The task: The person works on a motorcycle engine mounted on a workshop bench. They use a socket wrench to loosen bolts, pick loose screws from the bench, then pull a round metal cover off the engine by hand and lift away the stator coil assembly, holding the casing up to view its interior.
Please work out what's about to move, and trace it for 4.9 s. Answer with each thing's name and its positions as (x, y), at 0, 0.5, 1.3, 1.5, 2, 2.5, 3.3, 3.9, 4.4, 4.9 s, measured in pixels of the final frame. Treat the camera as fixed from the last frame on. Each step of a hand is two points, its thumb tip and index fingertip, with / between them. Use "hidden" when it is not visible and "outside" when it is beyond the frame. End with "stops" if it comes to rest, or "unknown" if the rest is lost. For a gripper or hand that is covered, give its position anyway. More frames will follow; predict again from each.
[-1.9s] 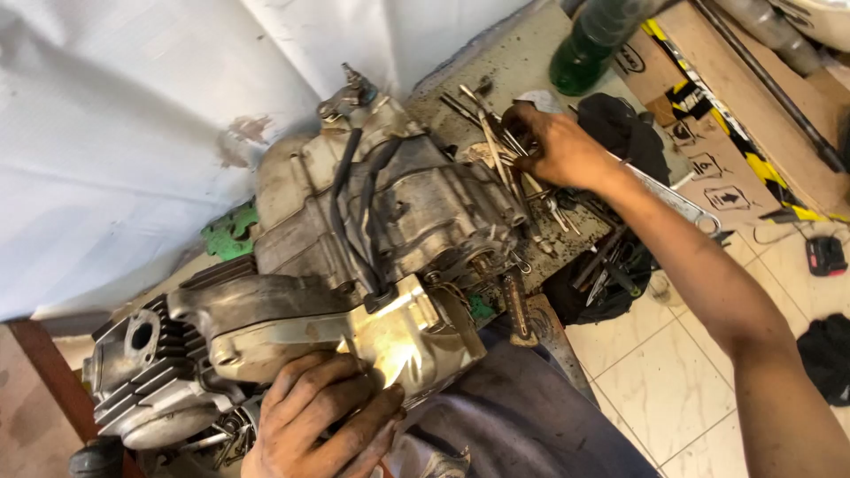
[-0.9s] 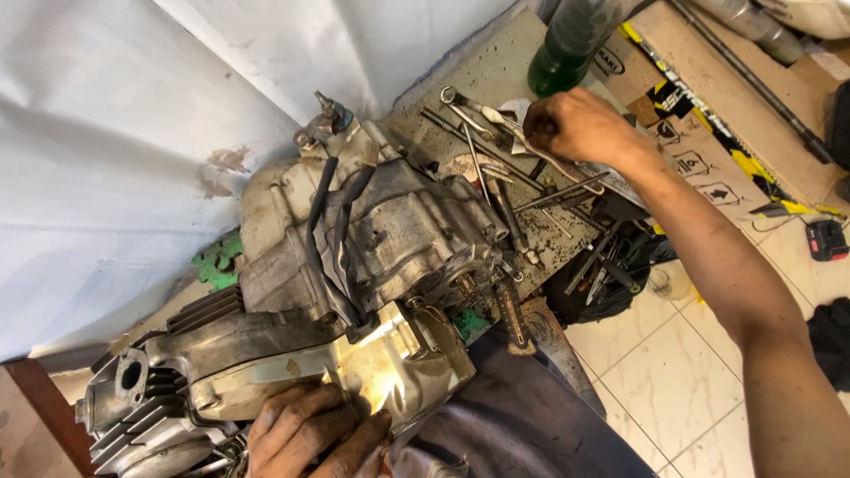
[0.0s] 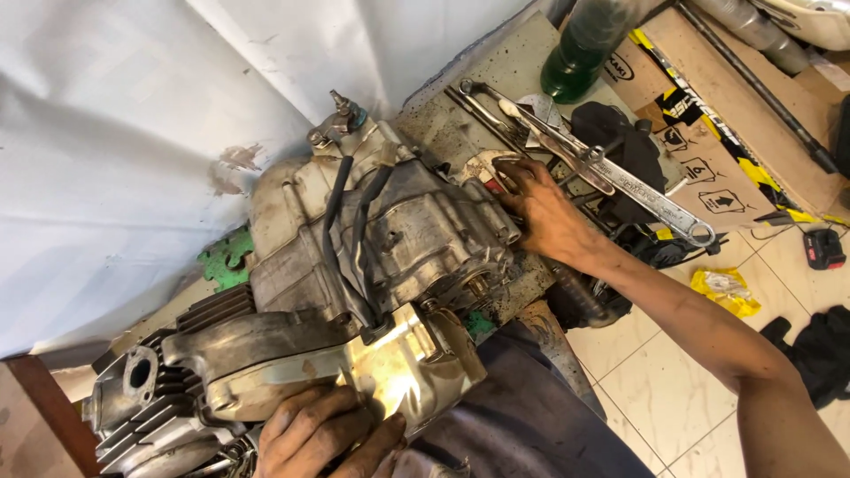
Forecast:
large silver adjustable wrench: (620, 181) (620, 181) (620, 181) (620, 181) (620, 181) (620, 181) (625, 169) (569, 188) (562, 188) (578, 183)
black Y-shaped socket wrench: hidden hidden hidden hidden hidden hidden (736, 167) (736, 167) (736, 167) (674, 192)
dark cloth rag: (616, 143) (616, 143) (616, 143) (616, 143) (616, 143) (616, 143) (616, 143) (602, 169) (571, 147) (602, 146)
slim steel spanner: (486, 166) (487, 173) (495, 169) (503, 172) (525, 180) stops
thin steel rod: hidden (498, 142) (492, 127) (488, 129) (479, 135) stops
left hand: (395, 437)/(400, 418) (393, 448)/(393, 424) (386, 436)/(398, 429) (395, 447)/(394, 429) (433, 427)/(436, 397) (573, 359)/(583, 308) (572, 310)/(578, 267) (596, 309)/(562, 237) (599, 284)/(565, 222) (608, 257)/(571, 214)
right hand: (526, 231)/(494, 192) (529, 191)/(509, 161) (501, 185)/(495, 166) (503, 200)/(479, 163) (521, 263)/(489, 247) (545, 259)/(543, 248) (638, 202)/(655, 173) (568, 247)/(573, 208) (574, 236)/(563, 203) (630, 223)/(650, 187)

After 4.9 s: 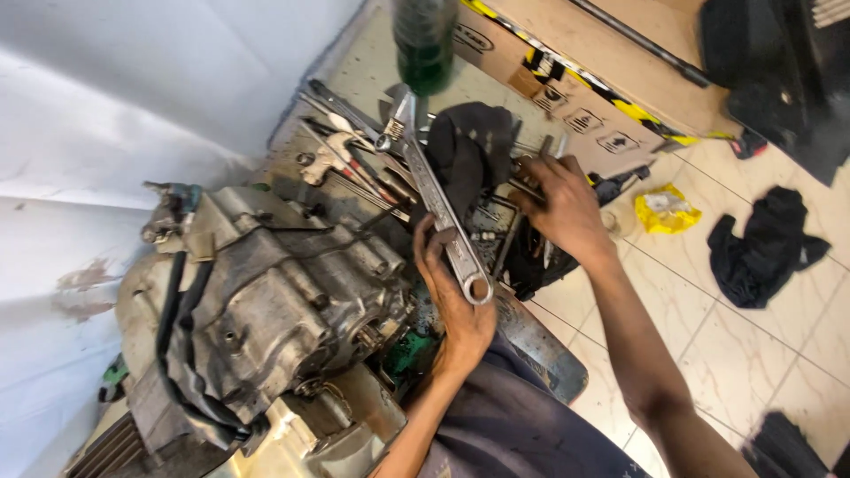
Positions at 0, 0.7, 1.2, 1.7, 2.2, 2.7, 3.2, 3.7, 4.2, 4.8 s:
black Y-shaped socket wrench: (518, 186) (533, 174) (468, 279) (403, 425) (437, 318) (434, 277) (410, 218) (366, 164) (275, 436) (275, 436)
left hand: (481, 270)/(442, 229) (489, 269)/(483, 203) (539, 364)/(525, 339) (509, 447)/(498, 423) (495, 429)/(487, 403) (526, 427)/(523, 368) outside outside outside outside
right hand: (518, 202)/(522, 163) (564, 201)/(540, 160) (489, 261)/(480, 254) (455, 394)/(448, 387) (450, 288)/(442, 283) (452, 254)/(444, 258) (422, 218)/(431, 213) (437, 213)/(422, 194) outside outside

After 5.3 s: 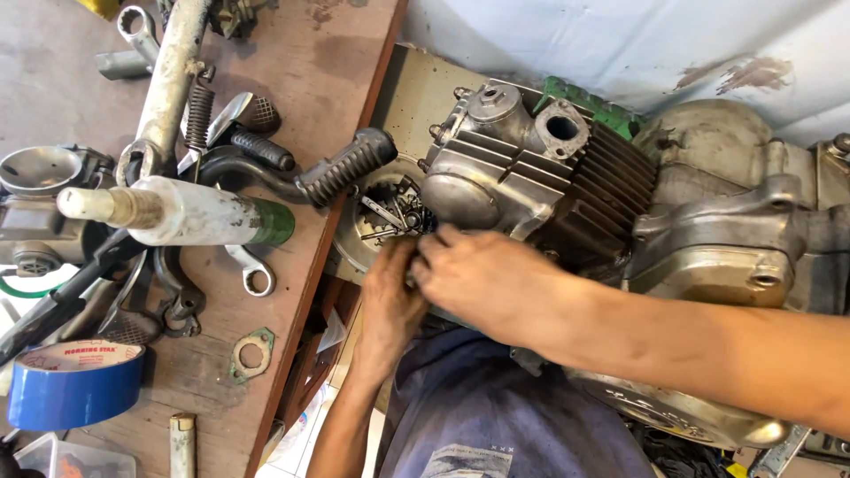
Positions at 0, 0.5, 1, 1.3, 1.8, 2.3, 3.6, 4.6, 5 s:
small silver combination wrench: hidden hidden (426, 261) (518, 309) (622, 391) outside (695, 462) hidden hidden
left hand: (424, 270)/(425, 241) (395, 215)/(381, 196) (445, 268)/(424, 268) (531, 305)/(510, 274) outside outside/(793, 462) (574, 416)/(573, 397) (583, 398)/(593, 382) (585, 387)/(583, 372)
right hand: (456, 284)/(431, 255) (443, 272)/(431, 250) (481, 297)/(458, 235) (582, 354)/(577, 278) outside/(780, 451) outside/(794, 456) (667, 453)/(667, 431) (563, 394)/(557, 376) (569, 390)/(558, 374)

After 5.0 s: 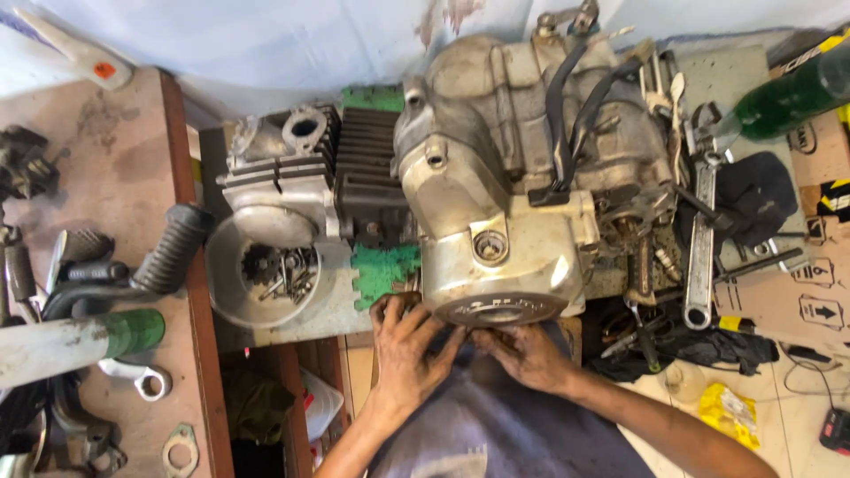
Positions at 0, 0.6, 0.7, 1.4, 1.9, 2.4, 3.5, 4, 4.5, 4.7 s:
small silver combination wrench: hidden (537, 345) (547, 345) (537, 351) (534, 347) (550, 342) (564, 346) (604, 348) (508, 361) (511, 358)
left hand: (461, 330)/(453, 319) (469, 342)/(452, 319) (473, 350)/(453, 322) (470, 325)/(444, 323) (474, 315)/(447, 311) (474, 322)/(452, 319) (448, 335)/(475, 343) (450, 316)/(479, 317) (467, 330)/(471, 328) (461, 325)/(475, 336)
right hand: (482, 340)/(471, 332) (570, 353)/(565, 339) (577, 354)/(570, 342) (573, 346)/(559, 338) (564, 342)/(554, 333) (579, 337)/(568, 327) (600, 347)/(582, 335) (628, 349)/(624, 348) (500, 368)/(499, 359) (502, 364)/(502, 352)

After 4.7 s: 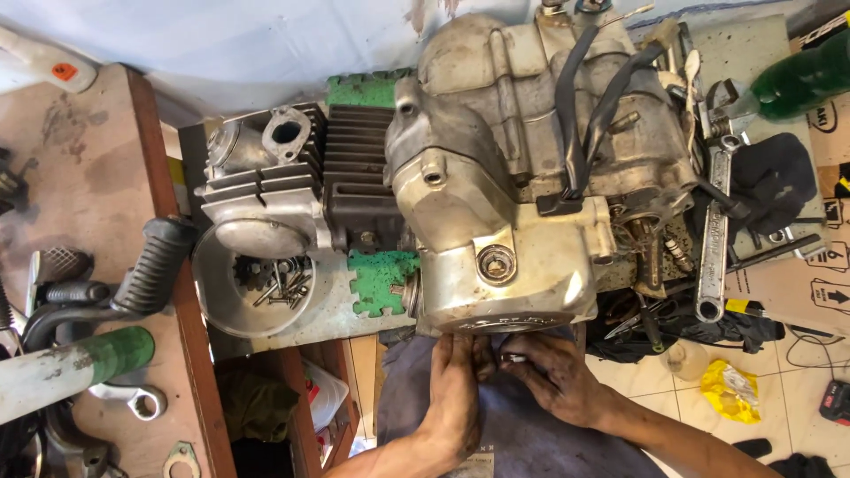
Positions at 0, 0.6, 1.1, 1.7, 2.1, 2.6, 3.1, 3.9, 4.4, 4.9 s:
small silver combination wrench: (514, 357) (530, 354) (536, 356) stops
left hand: (461, 324)/(476, 335) (458, 318)/(479, 329) (460, 323)/(475, 332) (455, 326)/(480, 339) (455, 321)/(485, 329) (458, 325)/(484, 338) (463, 332)/(482, 332) (462, 325)/(488, 326) (465, 326)/(479, 340) (462, 331)/(475, 316)
right hand: (505, 364)/(504, 352) (517, 362)/(516, 354) (525, 365)/(523, 359) stops

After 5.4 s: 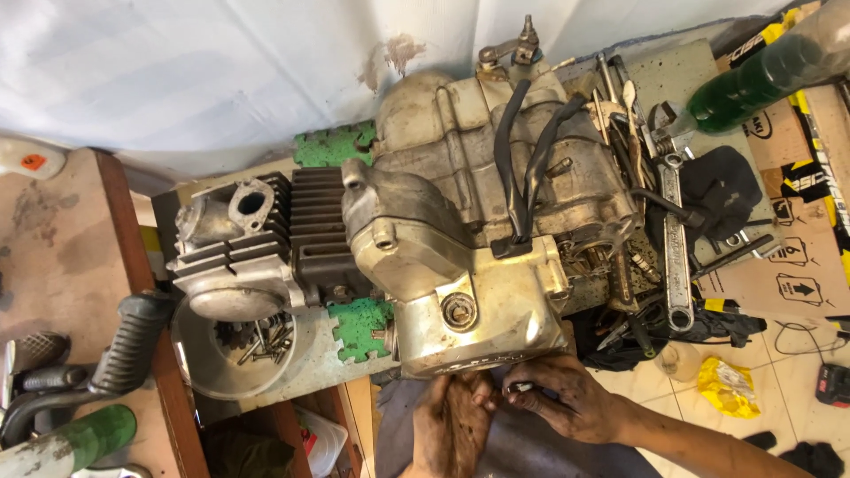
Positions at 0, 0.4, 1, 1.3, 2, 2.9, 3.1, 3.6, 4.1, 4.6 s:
left hand: (438, 366)/(467, 354) (450, 376)/(459, 372) (441, 371)/(462, 364) (444, 365)/(463, 374) (452, 371)/(464, 382) (446, 359)/(462, 362) (447, 360)/(462, 368) (434, 365)/(462, 352) (438, 364)/(465, 354) (438, 361)/(457, 355)

